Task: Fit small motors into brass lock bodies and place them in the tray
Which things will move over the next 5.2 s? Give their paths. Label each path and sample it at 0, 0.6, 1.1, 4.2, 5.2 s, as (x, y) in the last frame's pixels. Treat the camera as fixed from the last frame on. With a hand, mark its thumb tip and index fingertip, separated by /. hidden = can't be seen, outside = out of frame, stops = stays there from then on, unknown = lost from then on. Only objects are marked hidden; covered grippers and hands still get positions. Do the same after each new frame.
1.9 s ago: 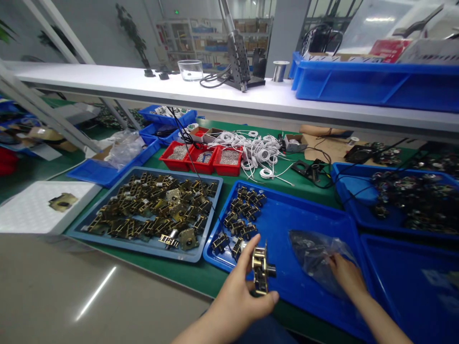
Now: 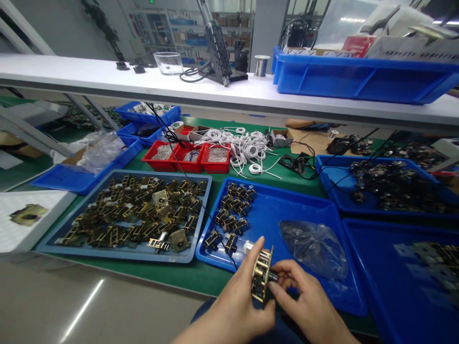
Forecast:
brass lock body with motor: (262, 274) (274, 278) (273, 280) (253, 220) (253, 220)
brass lock body with motor: hidden hidden hidden (319, 241) (280, 279)
left hand: (268, 301)/(260, 240) (286, 321)/(265, 249) (285, 325)/(266, 252) (332, 273)/(298, 226) (281, 314)/(255, 236)
right hand: (270, 286)/(269, 277) (283, 282)/(283, 285) (281, 288)/(281, 288) (324, 242)/(321, 246) (280, 300)/(287, 252)

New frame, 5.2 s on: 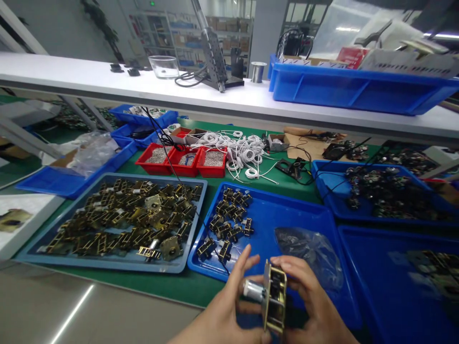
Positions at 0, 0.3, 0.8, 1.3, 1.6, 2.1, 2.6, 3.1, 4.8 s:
brass lock body with motor: (273, 298) (272, 309) (269, 316) (268, 305) (265, 292) (262, 305) (266, 320) (266, 320) (256, 291)
left hand: (273, 339)/(248, 248) outside/(258, 258) outside/(254, 274) outside/(250, 258) outside/(246, 254) outside/(247, 250) outside/(261, 308) (271, 343)/(266, 302) (269, 319)/(251, 262)
right hand: (273, 321)/(280, 269) (280, 327)/(274, 338) outside/(284, 300) outside/(267, 267) (286, 313)/(268, 265) (273, 335)/(264, 301) outside/(276, 319) (282, 336)/(270, 310) (302, 246)/(307, 252)

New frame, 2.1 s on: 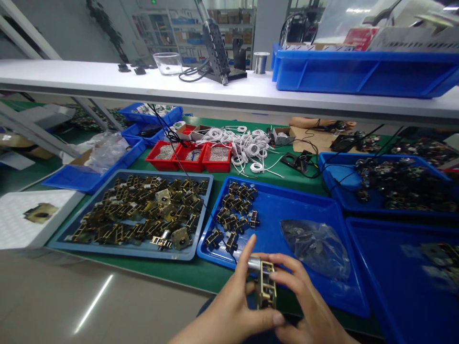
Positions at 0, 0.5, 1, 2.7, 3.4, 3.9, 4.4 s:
brass lock body with motor: (266, 285) (270, 296) (271, 295) (261, 272) stops
left hand: (288, 340)/(252, 237) (278, 324)/(264, 282) (274, 318)/(269, 278) (272, 296)/(256, 247) (281, 290)/(258, 240) (275, 288)/(255, 242) (269, 290)/(258, 245)
right hand: (277, 313)/(268, 280) (287, 333)/(279, 295) (285, 309)/(273, 288) (308, 238)/(312, 243) (280, 277)/(275, 275) (283, 279)/(279, 281) (280, 269)/(276, 273)

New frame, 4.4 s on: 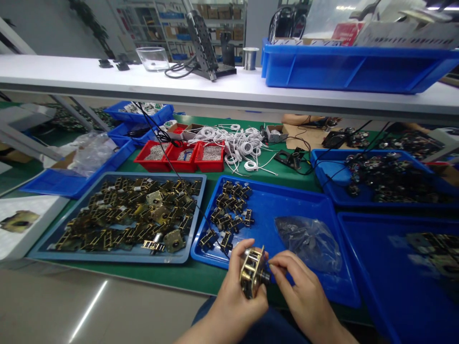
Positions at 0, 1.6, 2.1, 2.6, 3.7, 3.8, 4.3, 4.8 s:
brass lock body with motor: (253, 272) hidden hidden (243, 236) stops
brass lock body with motor: hidden hidden (413, 229) (316, 223) (258, 281) (255, 278) (256, 279) (256, 284)
right hand: (273, 269)/(269, 273) (439, 235)/(439, 236) (421, 224)/(415, 224) (325, 238)/(323, 223) (273, 326)/(251, 253) (267, 311)/(248, 256) (268, 328)/(250, 256) (263, 320)/(261, 269)

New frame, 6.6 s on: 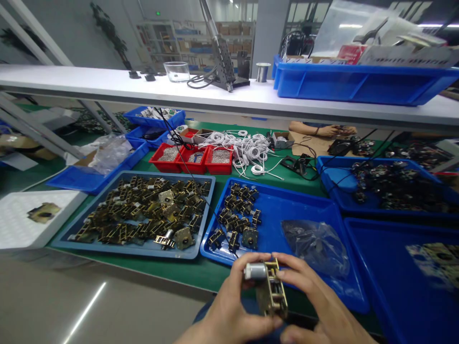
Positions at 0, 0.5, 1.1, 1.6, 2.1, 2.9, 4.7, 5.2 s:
brass lock body with motor: (273, 288) (277, 292) hidden hidden (263, 260) (267, 265) hidden hidden
left hand: (279, 325)/(259, 258) (270, 309)/(269, 280) unknown
right hand: (285, 343)/(275, 278) (294, 309)/(279, 290) (314, 243)/(309, 238) (303, 237)/(305, 237) (320, 239)/(321, 243) (284, 269)/(279, 280) (440, 262)/(444, 263) (450, 281)/(456, 284)

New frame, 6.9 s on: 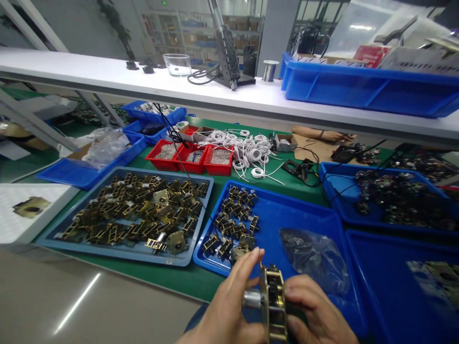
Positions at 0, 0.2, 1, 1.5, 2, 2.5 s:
left hand: (277, 330)/(259, 255) (274, 327)/(266, 263) outside/(257, 262) (256, 304)/(260, 276) (261, 313)/(273, 305) (275, 334)/(258, 280)
right hand: (287, 319)/(280, 299) (285, 324)/(281, 303) outside/(266, 272) outside/(279, 293) outside/(258, 270) outside/(279, 284)

